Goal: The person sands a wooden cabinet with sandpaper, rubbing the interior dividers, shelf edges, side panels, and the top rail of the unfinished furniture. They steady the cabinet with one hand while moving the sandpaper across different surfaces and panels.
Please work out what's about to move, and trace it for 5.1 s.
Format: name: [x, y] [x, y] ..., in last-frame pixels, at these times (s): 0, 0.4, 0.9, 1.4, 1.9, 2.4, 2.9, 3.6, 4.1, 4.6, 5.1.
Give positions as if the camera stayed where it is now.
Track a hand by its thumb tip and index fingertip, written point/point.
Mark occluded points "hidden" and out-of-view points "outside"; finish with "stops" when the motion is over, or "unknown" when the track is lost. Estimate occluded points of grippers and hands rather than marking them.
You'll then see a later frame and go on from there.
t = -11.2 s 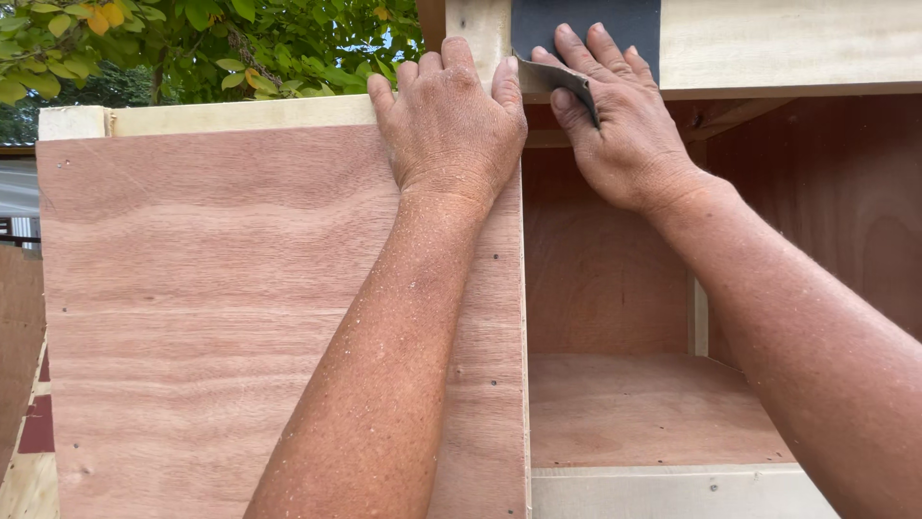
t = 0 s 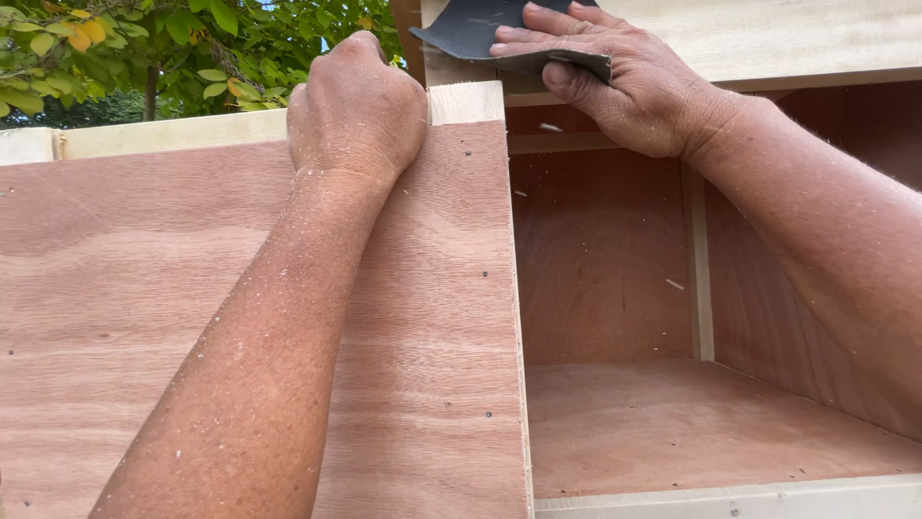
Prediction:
dark gray sandpaper sheet: [501, 29] [460, 24] [485, 35] [680, 54] [770, 53] outside [899, 36] [731, 58] [810, 45] outside outside
left hand: [382, 84]/[380, 81] [383, 101]/[372, 88] [393, 103]/[394, 94] [489, 29]/outside [504, 53]/outside [493, 60]/outside [487, 69]/outside [496, 86]/[468, 17] [512, 90]/[483, 11] [534, 84]/[504, 8] [522, 86]/[499, 6]
right hand: [474, 70]/[431, 33] [486, 94]/[447, 58] [510, 130]/[479, 72] [649, 150]/[627, 70] [671, 130]/[690, 49] [824, 97]/[859, 29] [800, 98]/[823, 35] [698, 124]/[713, 63] [723, 107]/[743, 49] [810, 84]/[844, 22] [832, 80]/[858, 22]

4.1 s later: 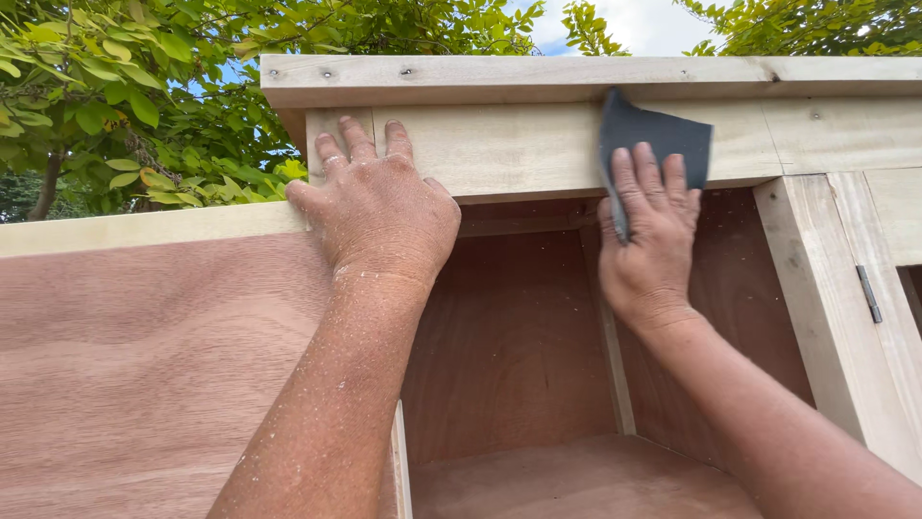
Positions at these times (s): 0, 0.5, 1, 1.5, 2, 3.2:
dark gray sandpaper sheet: [653, 154] [733, 152] [736, 151] [672, 148] [531, 165] [644, 58]
left hand: [415, 185]/[385, 119] [433, 181]/[403, 118] [423, 183]/[399, 116] [394, 174]/[376, 128] [377, 171]/[358, 131] [463, 235]/[448, 126]
right hand: [598, 200]/[606, 155] [660, 183]/[675, 138] [675, 180]/[685, 138] [625, 191]/[623, 146] [531, 227]/[508, 179] [547, 57]/outside

